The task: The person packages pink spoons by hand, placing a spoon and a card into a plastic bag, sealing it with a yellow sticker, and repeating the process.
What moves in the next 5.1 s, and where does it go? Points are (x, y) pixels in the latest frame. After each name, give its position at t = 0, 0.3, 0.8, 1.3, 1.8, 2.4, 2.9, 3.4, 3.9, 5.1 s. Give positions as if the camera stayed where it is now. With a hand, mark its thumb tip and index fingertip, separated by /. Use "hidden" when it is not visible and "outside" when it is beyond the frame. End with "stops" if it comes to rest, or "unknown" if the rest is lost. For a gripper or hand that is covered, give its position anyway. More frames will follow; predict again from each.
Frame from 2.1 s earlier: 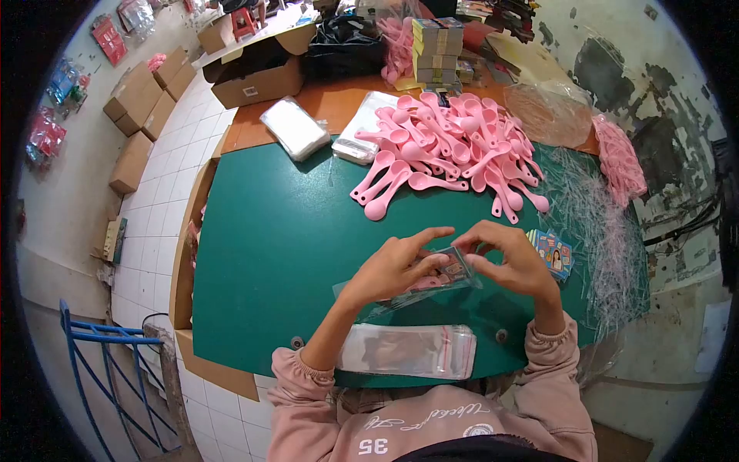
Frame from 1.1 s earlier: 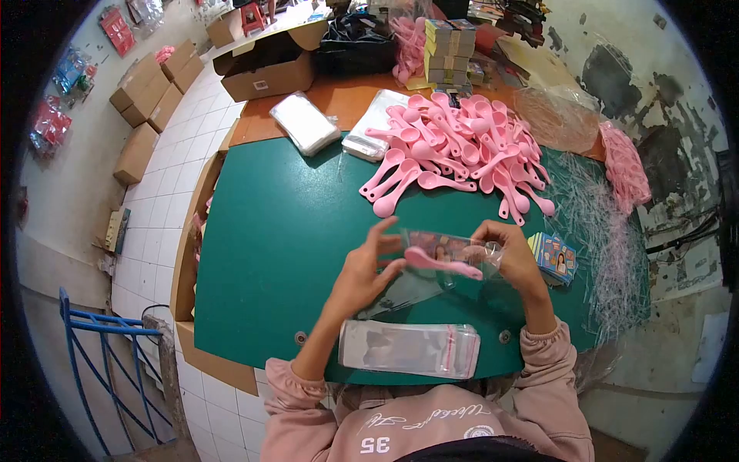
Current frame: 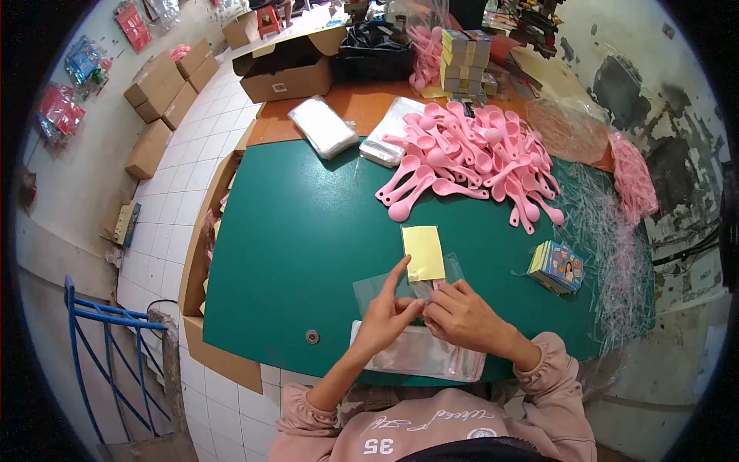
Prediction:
clear plastic bag: (424, 268) (421, 269) (423, 271) (422, 273) (423, 269) (423, 267) (420, 262) (417, 265) (225, 239) hidden
picture card with yellow back: (423, 253) (422, 251) (422, 254) (420, 258) (422, 255) (420, 252) (418, 254) (416, 258) (222, 235) hidden
clear plastic bag: (387, 288) (387, 288) (387, 288) (387, 288) (387, 288) (387, 288) (387, 288) (387, 288) (387, 288) (420, 285)
pink plastic spoon: hidden hidden hidden hidden hidden hidden hidden hidden (517, 212) (467, 241)
left hand: (421, 302)/(407, 264) (411, 299)/(408, 271) (418, 308)/(420, 289) (415, 309)/(412, 277) (423, 296)/(433, 288) (412, 304)/(414, 292) (409, 295)/(404, 292) (408, 298)/(406, 274) (271, 249)/(260, 229) (432, 257)/(431, 244)
right hand: (433, 320)/(434, 311) (504, 300)/(509, 287) (433, 324)/(434, 310) (436, 326)/(439, 316) (572, 205)/(572, 181) (443, 293)/(446, 283) (443, 280)/(445, 280) (440, 284)/(440, 266) (521, 206)/(526, 196) (481, 228)/(484, 207)

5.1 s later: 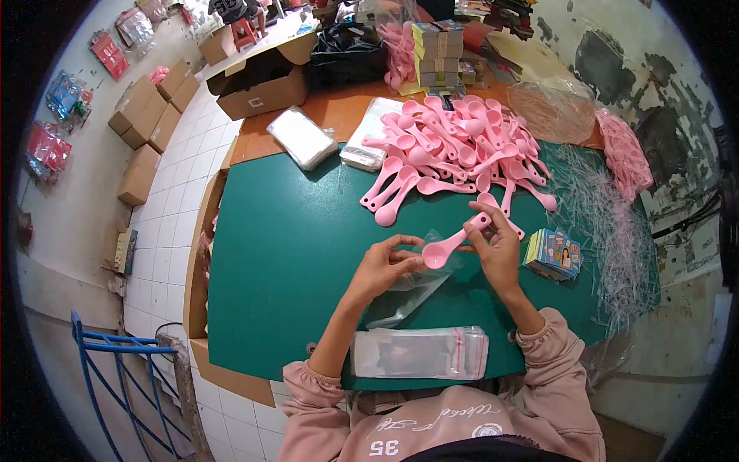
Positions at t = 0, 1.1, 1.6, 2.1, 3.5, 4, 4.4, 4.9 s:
clear plastic bag: (410, 291) (434, 259) (442, 265) (437, 276) (441, 289) (414, 246) (416, 242) (415, 250)
pink plastic spoon: (455, 240) (405, 281) (415, 285) (416, 291) (427, 294) (427, 252) (430, 252) (430, 258)
picture card with yellow back: (560, 251) (560, 251) (524, 239) (483, 259) (433, 282) (420, 221) (420, 220) (416, 235)
left hand: (421, 260)/(420, 246) (421, 237)/(435, 242) (440, 248)/(450, 255) (443, 256)/(447, 263) (404, 303)/(414, 268) (402, 301)/(392, 271) (372, 288)/(366, 261) (381, 278)/(385, 262)
right hand: (468, 226)/(470, 204) (578, 236)/(591, 229) (546, 239)/(548, 238) (509, 253)/(514, 245) (457, 286)/(458, 278) (431, 314)/(423, 291) (397, 290)/(401, 277) (405, 302)/(408, 289)

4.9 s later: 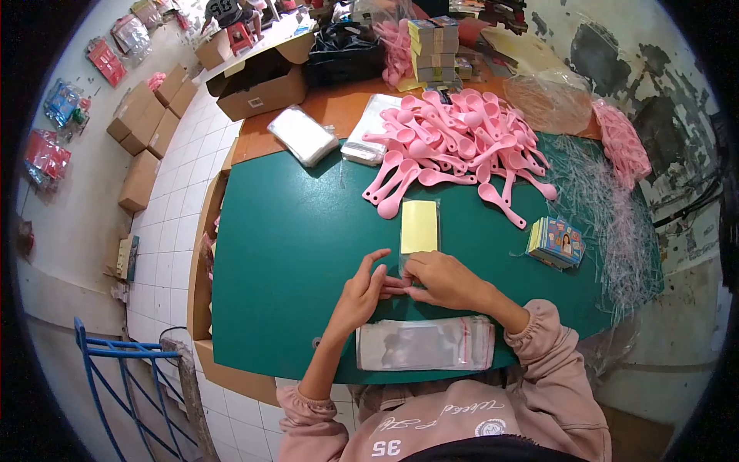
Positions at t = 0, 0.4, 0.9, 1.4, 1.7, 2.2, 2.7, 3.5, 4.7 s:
pink plastic spoon: (434, 248) (434, 253) (435, 259) (441, 259) (442, 260) (442, 260) (443, 260) hidden hidden
pile of pink plastic spoons: (457, 143) (457, 143) (457, 143) (457, 143) (457, 143) (457, 143) (457, 143) (461, 146) (466, 164)
left hand: (386, 269)/(389, 254) (415, 268)/(419, 247) (413, 268)/(426, 261) (416, 271)/(422, 258) (420, 267)/(417, 261) (417, 263)/(412, 258) (412, 260)/(410, 245) (215, 251)/(208, 255) (445, 327)/(444, 310)
right hand: (410, 292)/(413, 280) (424, 303)/(428, 293) (566, 200)/(562, 177) (450, 271)/(450, 262) (448, 258)/(451, 257) (445, 254)/(454, 252) (445, 254)/(448, 240) (403, 177)/(404, 147) (541, 220)/(539, 210)

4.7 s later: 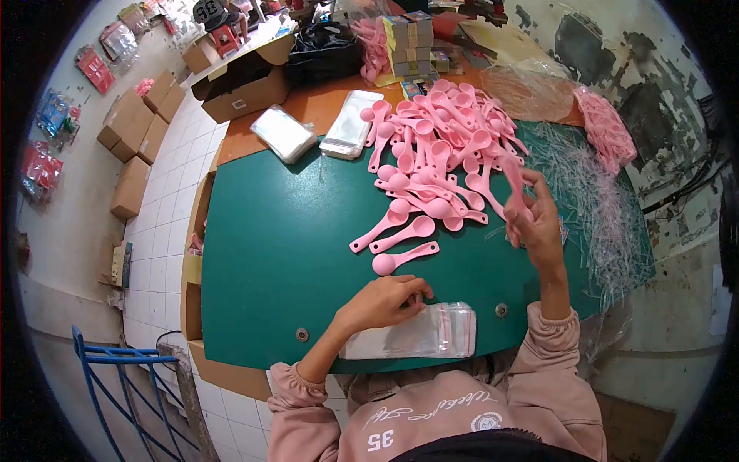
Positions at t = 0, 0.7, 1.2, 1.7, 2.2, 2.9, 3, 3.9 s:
pink plastic spoon: (516, 191) (482, 252) (470, 268) (474, 269) (454, 275) (414, 230) (409, 232) (382, 268)
clear plastic bag: (410, 329) (405, 296) (406, 299) (404, 293) (409, 294) (392, 264) (390, 263) (397, 261)
left hand: (423, 314)/(423, 298) (418, 283)/(416, 269) (423, 284)/(428, 276) (418, 275)/(421, 270) (420, 278)/(427, 264) (394, 226)/(407, 228) (399, 225)/(412, 236) (402, 230)/(416, 236)
right hand: (512, 201)/(510, 192) (481, 238)/(474, 237) (488, 257)/(495, 241) (503, 269)/(505, 261) (486, 277)/(490, 265) (439, 215)/(448, 196) (438, 210)/(445, 197) (552, 213)/(556, 207)

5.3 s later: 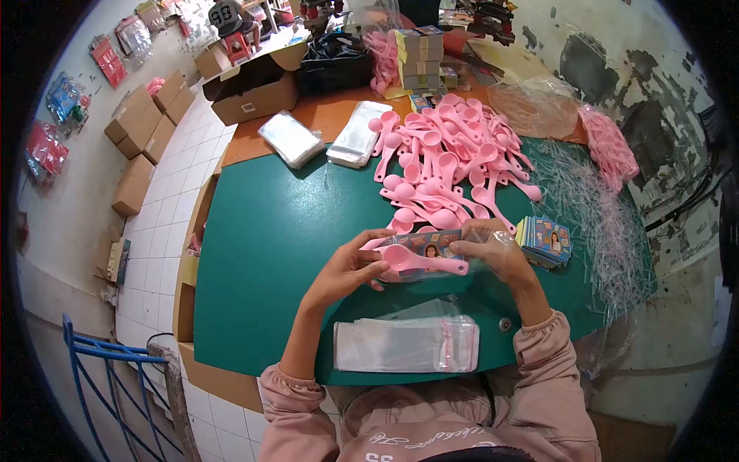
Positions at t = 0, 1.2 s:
clear plastic bag: (436, 253) (414, 238)
picture card with yellow back: (427, 246) (413, 223)
left hand: (388, 263)/(392, 235) (407, 268)/(402, 241)
right hand: (453, 249)/(458, 246) (414, 297)/(416, 285)

